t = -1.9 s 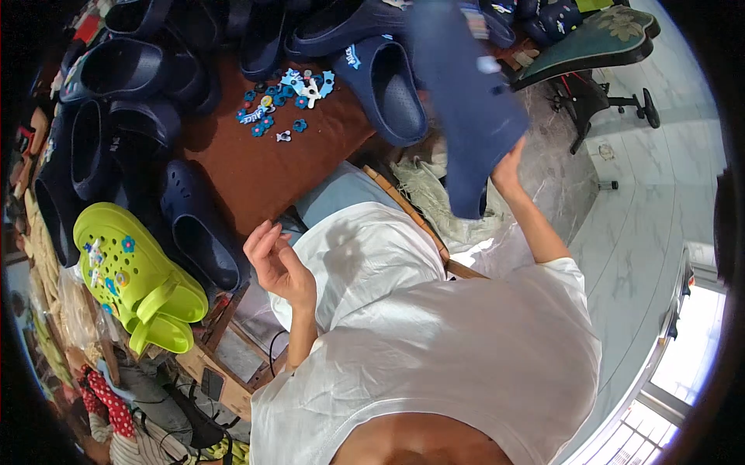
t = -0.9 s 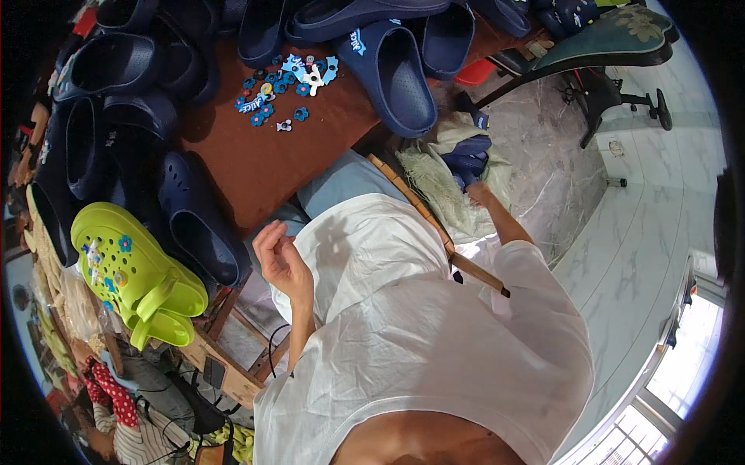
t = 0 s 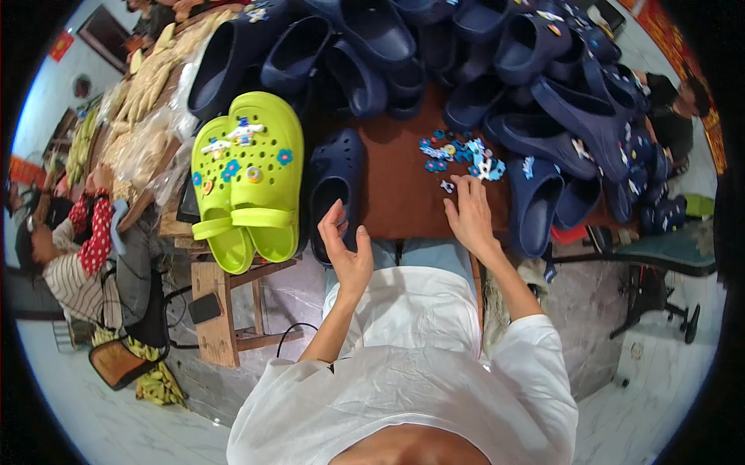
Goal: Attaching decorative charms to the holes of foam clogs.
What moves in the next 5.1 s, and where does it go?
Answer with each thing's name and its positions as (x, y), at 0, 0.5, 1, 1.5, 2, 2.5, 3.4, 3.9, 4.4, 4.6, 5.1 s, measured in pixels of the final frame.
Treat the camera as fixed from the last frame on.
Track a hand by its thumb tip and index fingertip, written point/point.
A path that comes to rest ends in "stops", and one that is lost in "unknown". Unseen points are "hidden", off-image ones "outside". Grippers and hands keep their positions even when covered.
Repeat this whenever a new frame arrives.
navy foam clog: (336, 186) (340, 177) (393, 208) (398, 207) (386, 222) (381, 222) (381, 225) (381, 225) (380, 220) (384, 223) (382, 215)
white cartoon puppy charm: (483, 169) (483, 169) (481, 168) (478, 168) (433, 182) (433, 192) (435, 191) (435, 193) (422, 183) (425, 183) (416, 181)
left hand: (358, 227)/(341, 203) (326, 167)/(331, 165) (392, 209)/(398, 203) (399, 206)/(400, 189) (417, 217)/(412, 206) (422, 227)/(416, 216) (420, 228)/(414, 217) (417, 232)/(415, 223) (406, 224)/(407, 209) (411, 227)/(411, 215) (399, 209)/(405, 197)
right hand: (449, 204)/(455, 182) (442, 207)/(439, 189) (473, 183)/(473, 167) (485, 176)/(482, 163) (445, 177)/(436, 169) (444, 186)/(434, 180) (440, 188)/(439, 164) (437, 194)/(434, 175) (428, 194)/(428, 176) (432, 195)/(430, 174) (428, 187)/(418, 170)

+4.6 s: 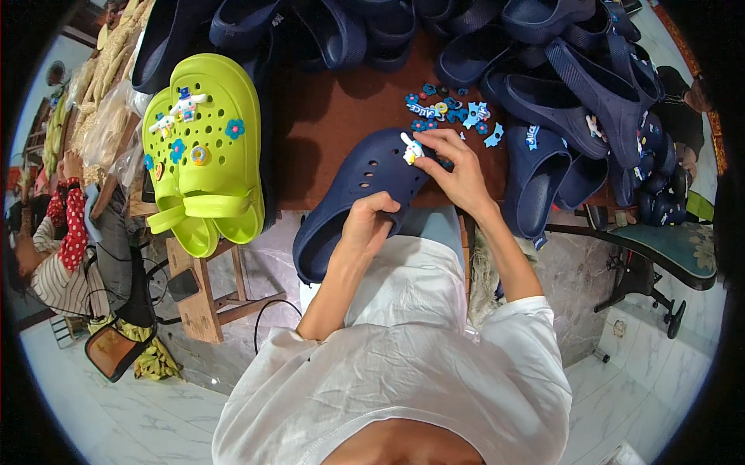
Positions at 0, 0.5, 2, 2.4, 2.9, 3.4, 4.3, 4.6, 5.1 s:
navy foam clog: (361, 195) (359, 186) (379, 185) (381, 187) (381, 187) (378, 176) stops
white cartoon puppy charm: (411, 149) (401, 145) (397, 140) (407, 139) (411, 139) (394, 134) stops
blue flower charm: hidden hidden (416, 170) (420, 183) (420, 185) (407, 174) stops
left hand: (393, 201)/(393, 186) (378, 180)/(386, 164) (388, 190)/(392, 179) (399, 198)/(397, 184) (404, 200)/(398, 189) (391, 189)/(390, 176) (379, 185)/(378, 170) (381, 189)/(373, 174) (370, 185)/(376, 175)
right hand: (419, 162)/(417, 138) (414, 152)/(403, 132) (421, 173)/(420, 168) (423, 183)/(424, 177) (423, 183)/(427, 179) (408, 173)/(413, 172) (486, 136)/(486, 114) (472, 138)/(466, 126) (450, 130)/(452, 120)

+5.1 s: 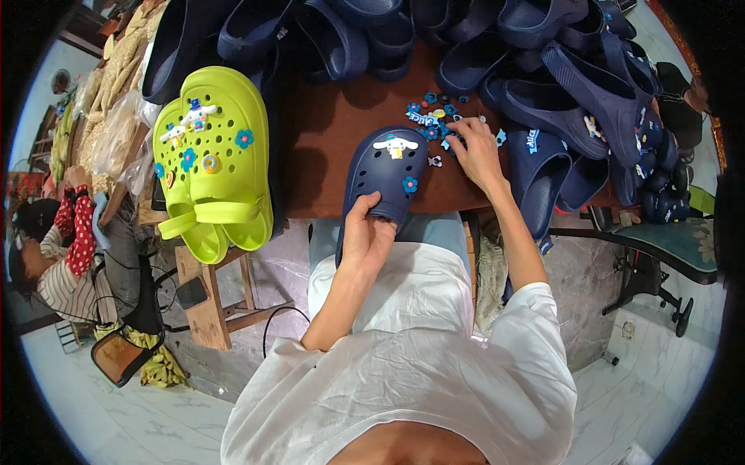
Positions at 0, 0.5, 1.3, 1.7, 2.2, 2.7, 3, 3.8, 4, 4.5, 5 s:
navy foam clog: (380, 186) (378, 191) (365, 210) (366, 208) (365, 211) (362, 211) (360, 208) (375, 204) (378, 203) (370, 205) (368, 204)
white cartoon puppy charm: (396, 144) (400, 147) hidden hidden hidden hidden (433, 167) (426, 172) (425, 172) (435, 172) (438, 174)
blue flower charm: (410, 184) (411, 187) hidden hidden hidden hidden hidden (420, 214) (420, 214) hidden hidden
blue flower charm: hidden (459, 145) (395, 175) (387, 180) (390, 180) (387, 187) (383, 199) hidden hidden hidden (389, 196)
left hand: (375, 193)/(381, 183) (379, 195)/(383, 183) (403, 207)/(402, 191) (399, 209)/(398, 193) (400, 212)/(399, 195) (401, 215)/(400, 196) (373, 198)/(394, 188) (369, 195)/(381, 190) (368, 196)/(381, 191) (376, 196)/(392, 188) (373, 196)/(392, 189)
right hand: (452, 138)/(454, 128) (463, 142)/(468, 136) (410, 186)/(408, 174) (403, 191)/(396, 179) (406, 192)/(403, 183) (400, 197)/(401, 187) (395, 212)/(396, 201) (453, 175)/(451, 168) (472, 172)/(470, 165) (402, 205)/(396, 188) (393, 205)/(398, 195)

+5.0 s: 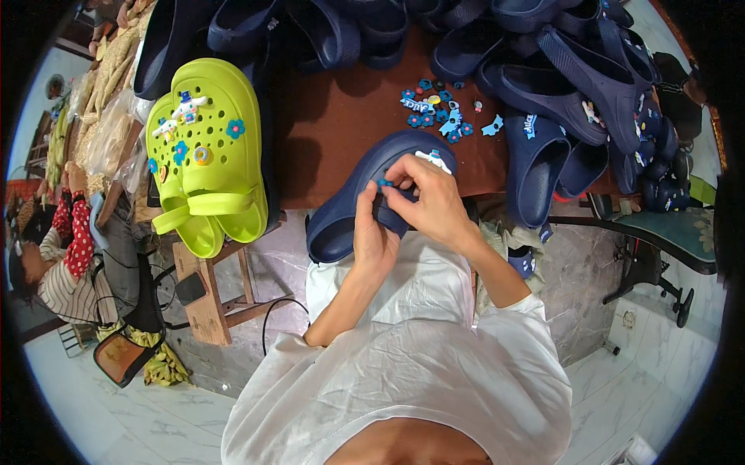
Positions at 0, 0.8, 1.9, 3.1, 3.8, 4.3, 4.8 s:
navy foam clog: (363, 192) (363, 198) (378, 189) (573, 235) (507, 299) (493, 281) (491, 290)
white cartoon puppy charm: (434, 160) hidden (413, 150) (603, 217) hidden hidden hidden
blue flower charm: hidden (426, 208) (414, 192) (593, 257) hidden hidden hidden
blue flower charm: (384, 183) (392, 177) (372, 165) (562, 221) hidden hidden hidden
left hand: (368, 184)/(387, 176) (389, 186)/(391, 177) (376, 183)/(380, 170) (473, 257)/(484, 249) (387, 204)/(388, 189) (387, 206)/(389, 192) (375, 188)/(378, 174)
right hand: (389, 192)/(394, 181) (403, 171)/(403, 162) (447, 138)/(443, 132) (544, 261)/(551, 252) (511, 296)/(518, 290) (487, 280)/(502, 264) (528, 253)/(528, 253)

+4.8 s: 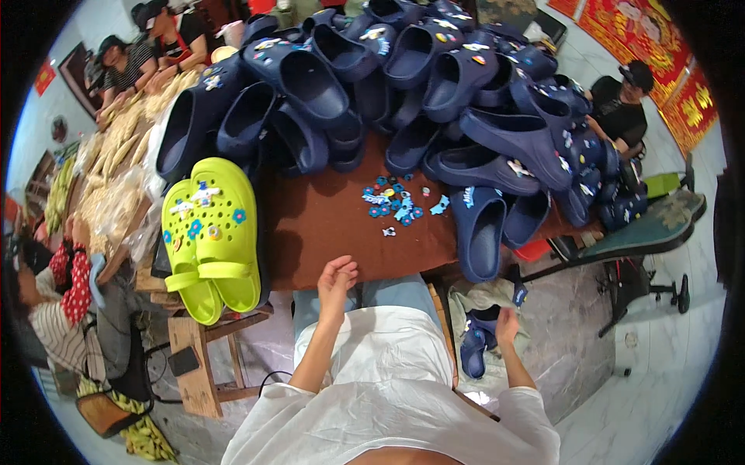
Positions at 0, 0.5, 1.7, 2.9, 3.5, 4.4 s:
navy foam clog: (539, 107) (539, 107) (537, 74) (338, 239) stops
left hand: (348, 270)/(350, 259) (339, 259)/(340, 248) (340, 263)/(340, 252) (327, 209)/(320, 196) (334, 200)/(323, 198) (326, 184)/(327, 179)
right hand: (502, 312)/(503, 312) (503, 203)/(506, 195) (506, 87)/(527, 66) (365, 247)/(365, 239) (335, 186)/(347, 178) (339, 184)/(347, 180)

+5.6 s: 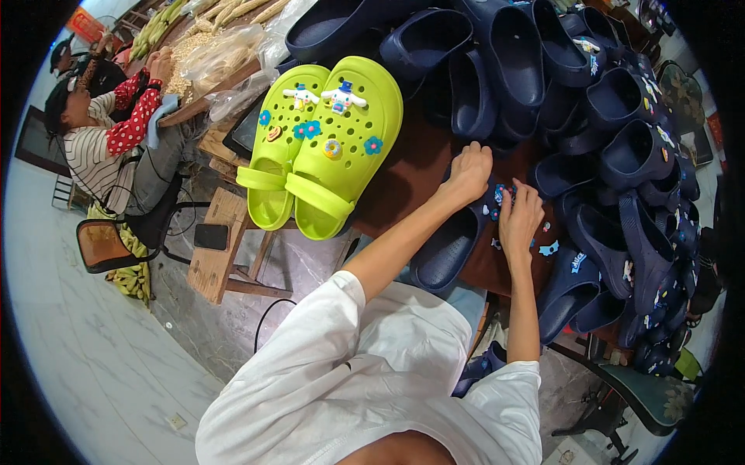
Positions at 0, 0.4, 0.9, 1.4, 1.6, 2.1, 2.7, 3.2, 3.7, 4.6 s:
navy foam clog: (452, 232) (450, 235) (448, 234) (454, 236) (459, 233) (474, 225) (474, 225) (471, 228) (434, 225) (404, 188)
left hand: (482, 172)/(485, 161) (487, 171)/(485, 163) (487, 168)/(486, 158) (487, 168)/(484, 155) (484, 169)/(484, 155) (503, 189)/(507, 190) (506, 228)/(520, 220) (439, 215)/(456, 197) (411, 214)/(417, 191) (407, 225)/(406, 187)
right hand: (509, 191)/(517, 183) (486, 204)/(488, 203) (487, 197)/(493, 210) (499, 202)/(506, 216) (499, 199)/(506, 203) (534, 225)/(550, 218) (535, 216)/(545, 207) (478, 233)/(489, 211) (437, 238)/(451, 208) (508, 115)/(525, 95)

